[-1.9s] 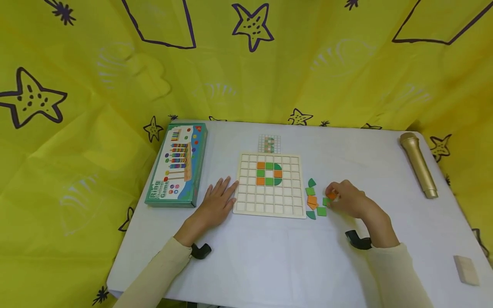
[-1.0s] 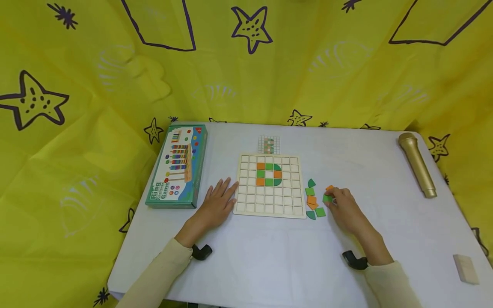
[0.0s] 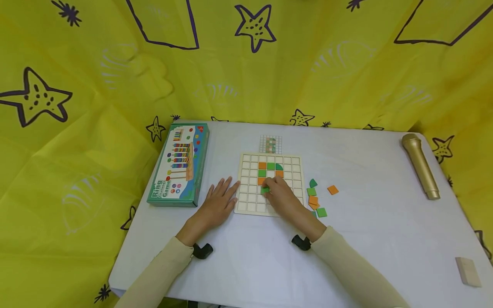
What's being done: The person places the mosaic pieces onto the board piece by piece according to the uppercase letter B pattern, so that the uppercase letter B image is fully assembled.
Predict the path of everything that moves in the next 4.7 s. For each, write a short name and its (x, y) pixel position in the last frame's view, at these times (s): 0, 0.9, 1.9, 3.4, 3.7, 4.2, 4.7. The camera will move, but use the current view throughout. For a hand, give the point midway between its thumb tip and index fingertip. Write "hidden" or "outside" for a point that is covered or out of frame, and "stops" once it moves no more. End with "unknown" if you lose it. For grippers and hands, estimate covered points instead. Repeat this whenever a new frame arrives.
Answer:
orange square tile: (333, 190) (333, 190) (330, 187) (270, 188) stops
right hand: (266, 192) (276, 191) (336, 191) (274, 194) (274, 193) (314, 183) (315, 182)

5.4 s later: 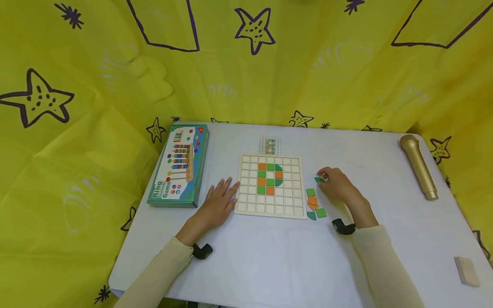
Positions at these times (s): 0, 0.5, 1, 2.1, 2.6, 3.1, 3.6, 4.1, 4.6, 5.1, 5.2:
teal quarter-circle tile: (319, 180) (317, 182) (313, 180) (281, 192) stops
green square tile: (310, 192) (310, 192) (310, 192) (310, 192) (310, 192) (311, 191) (314, 188) (312, 186) (311, 186) (285, 199) (284, 199)
right hand: (323, 179) (320, 182) (316, 182) (282, 193) (280, 196) (315, 190) (317, 189) (315, 187) (314, 188) (288, 201) (286, 203)

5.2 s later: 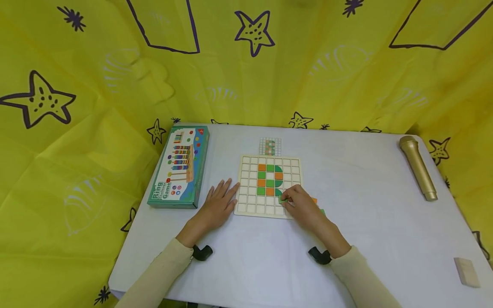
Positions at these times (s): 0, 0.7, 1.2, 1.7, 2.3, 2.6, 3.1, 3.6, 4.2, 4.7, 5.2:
orange square tile: (315, 200) (314, 199) (313, 198) (312, 194) (308, 191) (304, 188) (271, 199) (261, 200) stops
right hand: (286, 203) (289, 202) (320, 197) (316, 194) (312, 191) (307, 189) (273, 200) (265, 202) (275, 203) (319, 210) (324, 219)

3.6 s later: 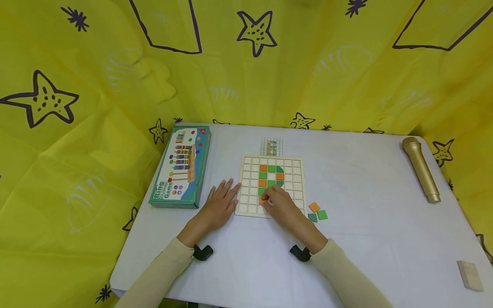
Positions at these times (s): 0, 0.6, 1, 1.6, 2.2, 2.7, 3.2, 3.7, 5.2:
green square tile: (322, 215) (322, 215) (322, 215) (322, 217) (327, 204) (291, 204) (265, 208) stops
right hand: (266, 202) (276, 204) (321, 211) (325, 220) (331, 207) (295, 206) (268, 211) (266, 214) (322, 206)

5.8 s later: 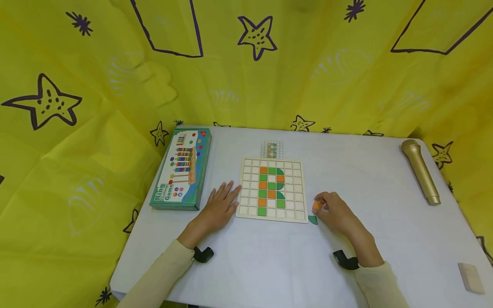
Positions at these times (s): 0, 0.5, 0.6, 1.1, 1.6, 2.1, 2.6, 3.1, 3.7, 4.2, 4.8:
orange square tile: (317, 206) (314, 198) (313, 195) (277, 207) (271, 212) stops
teal quarter-circle tile: (313, 220) (313, 220) (313, 220) (313, 220) (313, 220) (313, 220) (312, 218) (317, 214) (318, 214) (320, 213) (289, 212)
right hand: (320, 207) (318, 198) (317, 196) (282, 207) (275, 216) (279, 217) (313, 216) (318, 216) (320, 218) (320, 217) (291, 215)

